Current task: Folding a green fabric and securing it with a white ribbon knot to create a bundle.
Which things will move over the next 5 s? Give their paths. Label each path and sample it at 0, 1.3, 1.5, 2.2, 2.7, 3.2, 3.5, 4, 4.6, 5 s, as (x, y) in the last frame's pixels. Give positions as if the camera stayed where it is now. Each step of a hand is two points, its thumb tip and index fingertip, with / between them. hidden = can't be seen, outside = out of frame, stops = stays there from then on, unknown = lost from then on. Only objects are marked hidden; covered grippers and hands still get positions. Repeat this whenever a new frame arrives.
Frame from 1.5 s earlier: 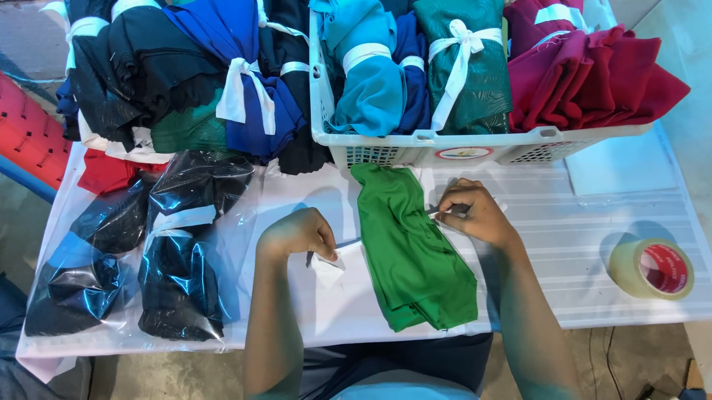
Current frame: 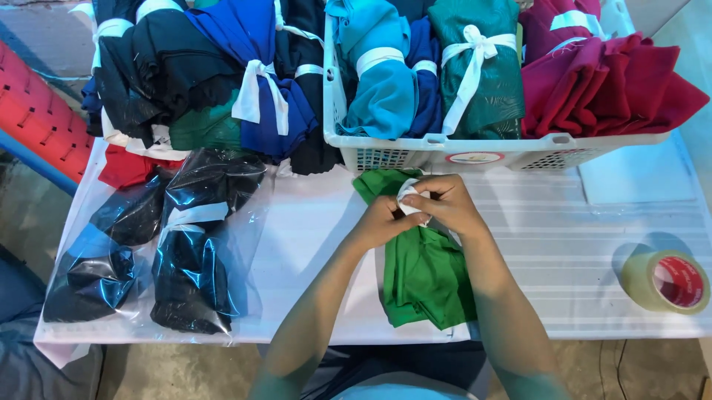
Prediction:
green fabric: (421, 256) (417, 255) (416, 249) (416, 246) (415, 247) (418, 241) stops
white ribbon: (413, 201) (395, 196) (394, 203) (398, 203) (398, 198) (406, 193) (409, 195) (409, 207) (414, 199) (403, 201)
left hand: (424, 219)/(411, 226) (399, 213)/(391, 217) (400, 197)/(392, 207) (404, 195)/(388, 210) (404, 201)/(389, 206) (378, 176)/(384, 198) (352, 166)/(361, 194) (373, 172)/(375, 198) (405, 194)/(408, 191) (361, 168)/(378, 187)
right hand: (404, 203)/(408, 205) (414, 190)/(400, 172) (429, 173)/(405, 174) (414, 201)/(404, 196) (414, 198)/(410, 197) (422, 177)/(420, 189) (424, 182)/(428, 173) (413, 192)/(422, 187) (421, 191)/(426, 166) (429, 177)/(443, 189)

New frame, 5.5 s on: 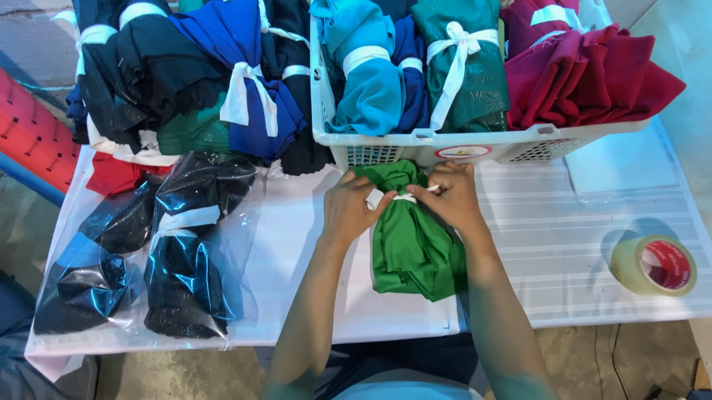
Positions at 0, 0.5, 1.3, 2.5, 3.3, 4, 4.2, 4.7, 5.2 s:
green fabric: (414, 233) (413, 234) (414, 232) (414, 232) (399, 228) (398, 231) (399, 235) (398, 238) (401, 244)
white ribbon: (402, 197) (402, 198) (402, 198) (400, 198) (389, 199) (381, 205) (368, 200) (385, 199) (410, 208)
left hand: (395, 194)/(370, 204) (384, 196)/(353, 212) (376, 192)/(358, 210) (386, 192)/(378, 202) (361, 176)/(375, 187) (341, 174)/(362, 168) (331, 171)/(356, 175) (389, 211)/(403, 196) (420, 215)/(409, 216)
right hand: (406, 187)/(438, 199) (425, 186)/(456, 199) (434, 183)/(464, 198) (417, 191)/(428, 203) (411, 192)/(410, 203) (400, 210)/(395, 206) (384, 216)/(380, 215) (391, 205)/(386, 204) (386, 217)/(383, 215)

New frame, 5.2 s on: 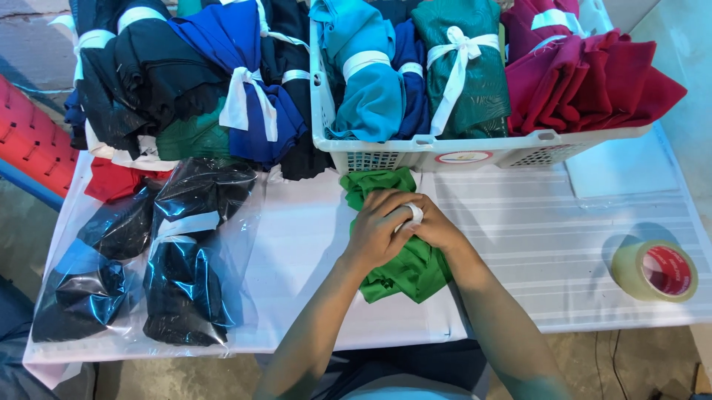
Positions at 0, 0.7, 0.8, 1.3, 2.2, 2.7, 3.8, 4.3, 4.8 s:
green fabric: (403, 250) (400, 247) (402, 248) (400, 245) (397, 244) (398, 237) (397, 236) (399, 239) (401, 241)
white ribbon: (412, 214) (403, 198) (418, 194) (408, 199) (381, 208) (376, 197) (391, 203) (395, 214) (404, 217)
left hand: (422, 222)/(411, 222) (403, 214)/(397, 196) (409, 211)/(400, 206) (393, 203)/(386, 215) (376, 188)/(378, 202) (358, 179)/(371, 189) (376, 205)/(382, 204) (388, 199)/(391, 204) (391, 203)/(396, 211)
right hand: (388, 223)/(385, 221) (427, 192)/(424, 182) (443, 187)/(443, 177) (461, 170)/(454, 169) (387, 209)/(385, 205) (394, 208)/(393, 206) (398, 198)/(387, 191) (399, 197)/(389, 191) (393, 193)/(384, 193)

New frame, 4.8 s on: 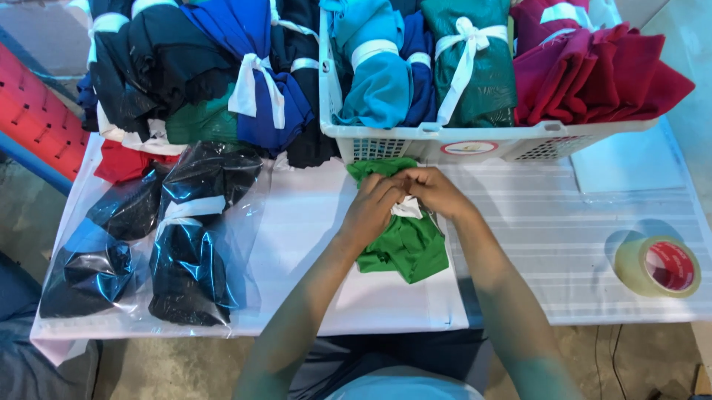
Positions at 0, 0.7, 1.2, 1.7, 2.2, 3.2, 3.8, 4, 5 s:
green fabric: (403, 230) (398, 226) (400, 227) (399, 224) (398, 222) (396, 221) (397, 220) (397, 223) (389, 215)
white ribbon: (406, 207) (398, 207) (393, 204) (386, 193) (378, 188) (391, 190) (388, 188) (395, 192) (388, 212)
left hand: (394, 192)/(399, 199) (389, 198)/(388, 187) (381, 193)/(395, 190) (383, 188)/(383, 187) (355, 182)/(354, 180) (384, 193)/(367, 200) (368, 186)/(358, 201) (388, 188)/(368, 189) (367, 240)/(380, 198)
right hand: (396, 183)/(387, 183) (398, 204)/(393, 198) (398, 193)/(398, 192) (405, 187)/(401, 186) (402, 184)/(407, 186) (400, 184)/(396, 184) (402, 178)/(400, 180) (409, 174)/(405, 180) (434, 174)/(432, 169)

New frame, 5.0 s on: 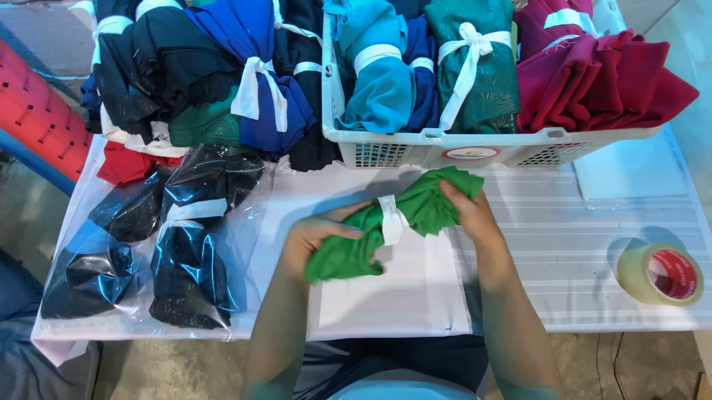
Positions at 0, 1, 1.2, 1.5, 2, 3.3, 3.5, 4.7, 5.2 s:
green fabric: (392, 222) (407, 205) (403, 200) (382, 191) (391, 222) (385, 224) (393, 221) (380, 215) (372, 224)
white ribbon: (390, 219) (401, 210) (404, 202) (357, 191) (381, 211) (369, 221) (404, 208) (394, 207) (385, 221)
left hand: (369, 248)/(383, 205) (378, 210)/(367, 190) (400, 217)/(401, 191) (349, 178)/(358, 170) (398, 211)/(400, 194) (373, 200)/(386, 204) (375, 192)/(391, 193) (398, 219)/(391, 187) (383, 200)/(389, 188)
right hand: (437, 181)/(435, 176) (458, 168)/(459, 166) (450, 168)/(445, 171) (456, 180)/(447, 172) (403, 203)/(408, 169) (397, 207)/(420, 162) (407, 191)/(434, 171) (422, 186)/(434, 189) (393, 213)/(384, 183)

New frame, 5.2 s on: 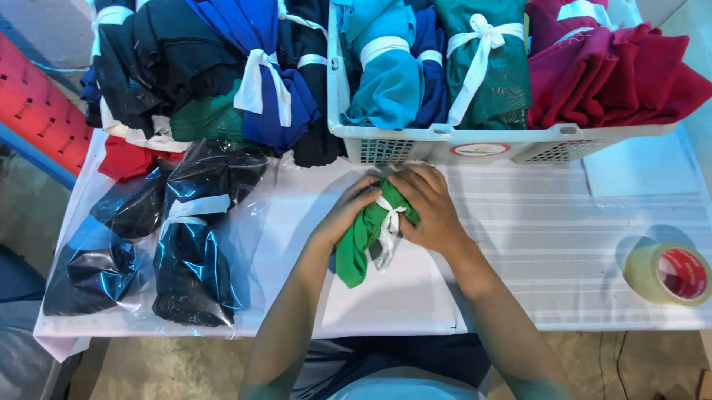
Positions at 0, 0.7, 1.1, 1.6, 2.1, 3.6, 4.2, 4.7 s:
green fabric: (376, 220) (378, 209) (380, 216) (387, 214) (397, 222) (401, 210) (400, 214) (403, 202)
white ribbon: (389, 217) (388, 203) (390, 218) (395, 214) (400, 213) (397, 202) (395, 209) (401, 202)
left hand: (388, 195)/(394, 183) (398, 201)/(391, 178) (412, 217)/(383, 219) (390, 195)/(377, 194) (409, 216)/(401, 207) (361, 213)/(369, 181) (348, 204)/(354, 182) (390, 228)/(388, 184)
right hand: (398, 208)/(389, 177) (413, 183)/(420, 182) (416, 187)/(421, 190) (406, 201)/(414, 155) (408, 183)/(408, 195) (425, 199)/(422, 173) (441, 198)/(438, 184) (411, 218)/(416, 191)

